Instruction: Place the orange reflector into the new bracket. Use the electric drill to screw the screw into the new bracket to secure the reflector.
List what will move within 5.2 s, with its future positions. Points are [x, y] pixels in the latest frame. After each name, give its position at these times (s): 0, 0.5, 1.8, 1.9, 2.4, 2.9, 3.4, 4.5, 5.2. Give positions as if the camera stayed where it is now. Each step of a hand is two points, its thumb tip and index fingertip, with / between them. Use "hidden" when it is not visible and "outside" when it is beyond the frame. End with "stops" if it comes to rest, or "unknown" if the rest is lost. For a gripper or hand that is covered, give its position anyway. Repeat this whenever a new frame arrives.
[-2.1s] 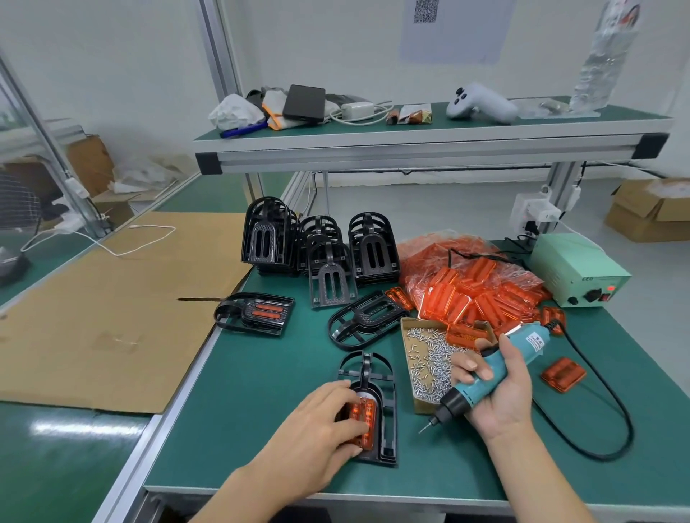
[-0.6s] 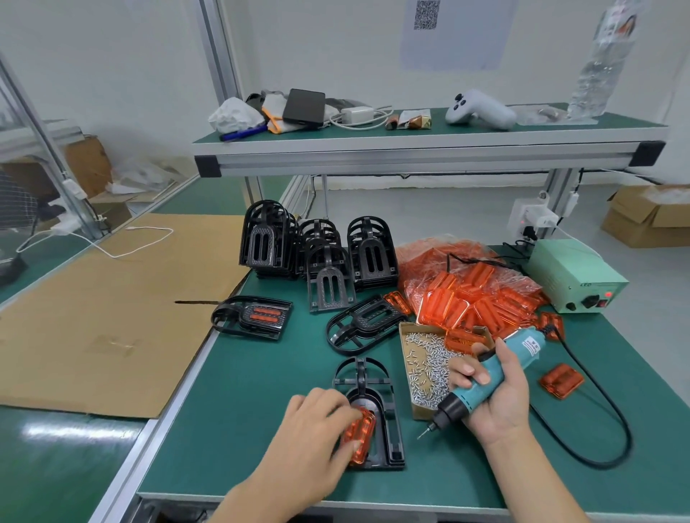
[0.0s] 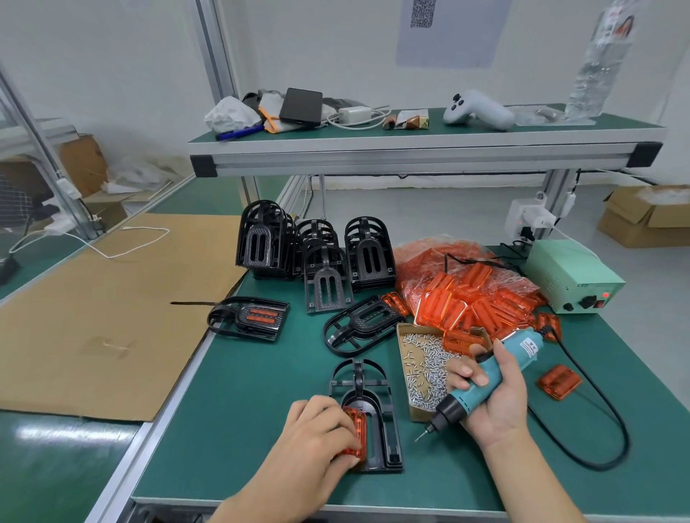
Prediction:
teal electric screwdriver: [485, 380] [485, 379] [486, 379] [486, 378] [486, 380] [486, 379] [489, 377] [494, 381] [471, 359]
orange reflector: [354, 435] [363, 434] [366, 430] [365, 435] hidden hidden hidden [360, 417] [363, 426]
small silver screw: hidden hidden hidden hidden hidden hidden [412, 387] [425, 424] [399, 416]
left hand: [360, 460]/[361, 450] [372, 466]/[375, 451] [374, 451]/[367, 446] [380, 423]/[373, 422] [416, 376]/[420, 368] [434, 372]/[437, 372] [402, 392]/[398, 389] [416, 427]/[422, 429] [395, 427]/[402, 399]
right hand: [489, 341]/[475, 352] [489, 341]/[476, 352] [489, 342]/[475, 352] [490, 342]/[476, 352] [491, 341]/[475, 352] [493, 341]/[476, 352] [498, 340]/[480, 348] [506, 342]/[489, 348] [471, 323]/[460, 338]

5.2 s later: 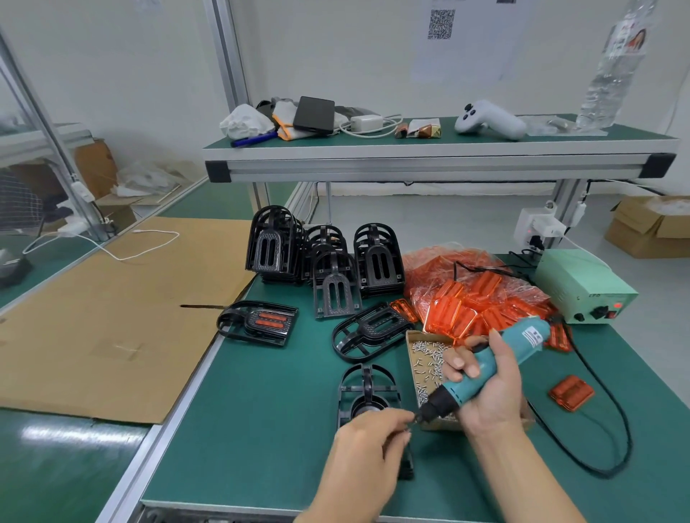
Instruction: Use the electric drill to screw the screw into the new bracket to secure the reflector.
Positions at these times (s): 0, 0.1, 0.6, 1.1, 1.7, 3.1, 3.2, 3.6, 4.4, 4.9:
teal electric screwdriver: [483, 368] [470, 354] [394, 332] [393, 332] [388, 332] [379, 337] [380, 340] [469, 320] [512, 391] [512, 389]
small silver screw: [411, 424] [391, 420] hidden hidden hidden hidden hidden hidden hidden hidden
left hand: [406, 435]/[413, 407] [388, 427]/[397, 402] [369, 421]/[366, 394] [375, 420]/[371, 394] [374, 415]/[372, 400] [383, 478]/[377, 460] [383, 480]/[378, 461] [383, 479]/[381, 455] [435, 394]/[435, 391] [440, 408]/[443, 405]
right hand: [483, 332]/[472, 347] [458, 321]/[450, 338] [366, 315]/[366, 333] [365, 316]/[367, 338] [359, 317]/[364, 344] [349, 332]/[361, 354] [350, 336]/[361, 356] [454, 292]/[446, 305] [515, 354]/[504, 365] [515, 352]/[504, 364]

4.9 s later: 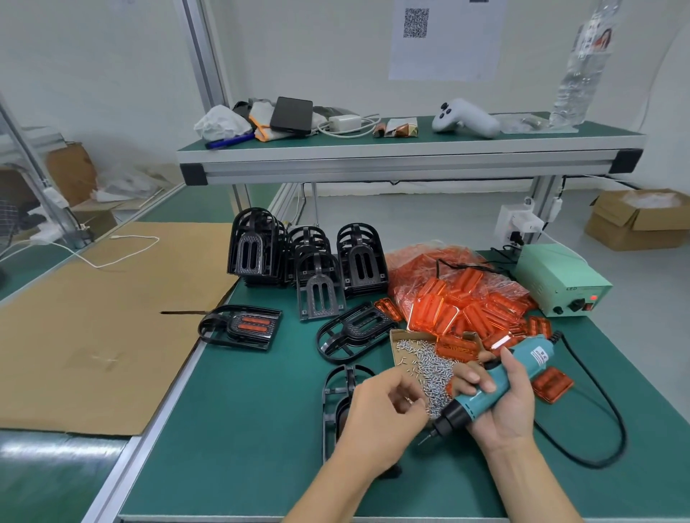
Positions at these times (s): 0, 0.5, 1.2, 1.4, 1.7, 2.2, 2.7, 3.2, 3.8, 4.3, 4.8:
teal electric screwdriver: [493, 384] [498, 372] [488, 369] [474, 362] [424, 355] [365, 366] [370, 366] [365, 366] [366, 372] [367, 376] [374, 375]
small silver screw: [425, 404] [409, 425] [400, 427] [394, 430] hidden hidden hidden hidden hidden hidden hidden
left hand: [421, 406]/[424, 403] [405, 418]/[411, 427] [394, 419]/[405, 434] [387, 427]/[395, 440] [373, 463]/[371, 452] [363, 465]/[356, 458] [368, 466]/[361, 460] [369, 465]/[361, 458] [369, 467]/[362, 461] [362, 473]/[359, 462] [363, 473]/[358, 462]
right hand: [495, 347]/[484, 359] [505, 335]/[491, 347] [490, 331]/[476, 347] [468, 325]/[457, 343] [384, 343]/[388, 358] [331, 354]/[349, 392] [337, 355]/[350, 389] [330, 360]/[351, 396] [331, 367]/[349, 404] [329, 376]/[345, 400] [338, 379]/[344, 390]

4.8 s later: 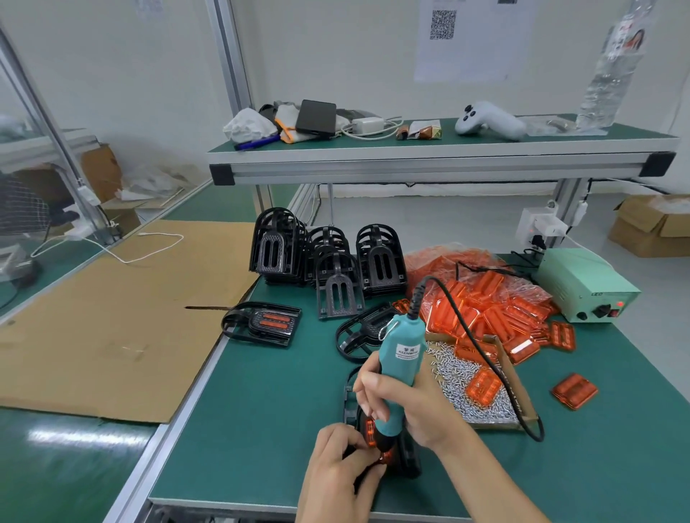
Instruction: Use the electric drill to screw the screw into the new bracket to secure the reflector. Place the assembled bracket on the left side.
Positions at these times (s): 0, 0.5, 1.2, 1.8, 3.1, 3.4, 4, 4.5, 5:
teal electric screwdriver: [397, 373] [424, 362] [509, 388] [509, 393] [505, 390] stops
black plastic bracket: [379, 424] [379, 424] [377, 419] [299, 412] [256, 307] [262, 309] [263, 310] stops
orange reflector: [377, 441] [380, 439] [375, 425] [297, 421] [266, 308] [273, 312] [277, 314] stops
black plastic bracket: [274, 245] [274, 245] [274, 245] [274, 245] [274, 245] [274, 245] [274, 245] [276, 236] [276, 231]
left hand: [383, 470]/[377, 459] [382, 468]/[378, 455] [427, 506]/[397, 471] [257, 428]/[261, 429] [261, 327]/[262, 330] [267, 332]/[268, 338] [260, 314]/[258, 321] [298, 263]/[272, 241] [291, 262]/[269, 248]
right hand: [362, 375]/[366, 387] [389, 357]/[383, 371] [523, 351]/[507, 361] [521, 355]/[503, 364] [510, 350]/[495, 361] [509, 351]/[494, 362] [510, 351]/[494, 362] [496, 336]/[482, 353] [499, 334]/[482, 351]

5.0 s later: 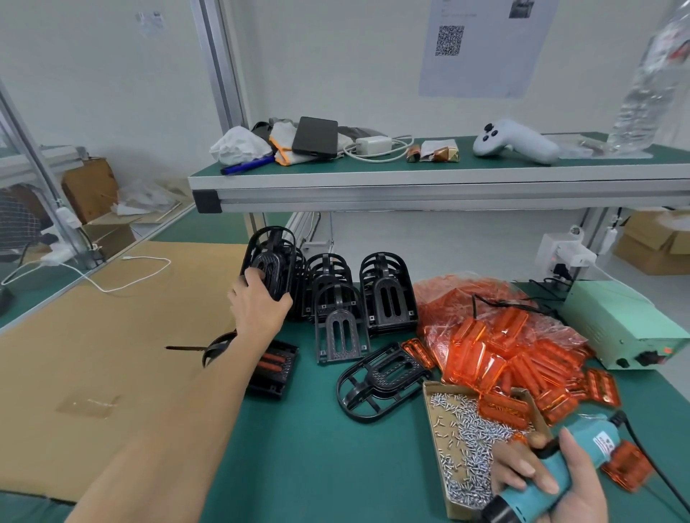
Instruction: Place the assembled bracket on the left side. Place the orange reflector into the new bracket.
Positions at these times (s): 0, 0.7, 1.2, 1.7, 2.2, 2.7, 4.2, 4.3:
black plastic bracket: [268, 266] outside outside outside stops
orange reflector: hidden hidden hidden hidden hidden [469, 355] outside outside
left hand: [287, 297]/[262, 280] outside/[377, 514] outside/[354, 514] [438, 400]/[433, 389] [481, 364]/[454, 347] [477, 367]/[462, 356] outside/[381, 492] outside/[381, 496]
right hand: [539, 399]/[518, 421] [553, 427]/[537, 443] [552, 427]/[538, 444] [553, 427]/[538, 446] [546, 425]/[533, 443] stops

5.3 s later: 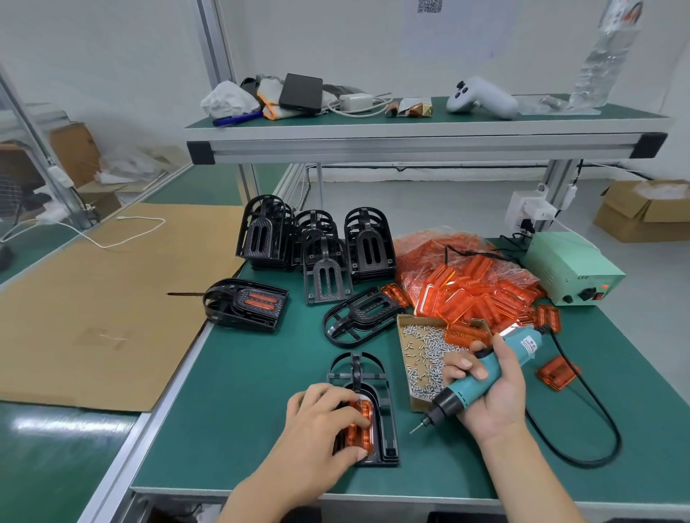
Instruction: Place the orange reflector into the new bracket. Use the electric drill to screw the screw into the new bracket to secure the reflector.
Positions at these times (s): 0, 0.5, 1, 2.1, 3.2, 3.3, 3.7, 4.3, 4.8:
orange reflector: [360, 425] [361, 426] [358, 414] [363, 423] [362, 427] [363, 428] [368, 430] [373, 444] [373, 444]
left hand: [368, 450]/[371, 420] [371, 455]/[371, 421] [370, 434]/[362, 406] [395, 447]/[361, 436] [376, 449]/[374, 421] [376, 451]/[374, 421] [381, 455]/[377, 413] [432, 366]/[435, 359] [426, 365]/[427, 367]

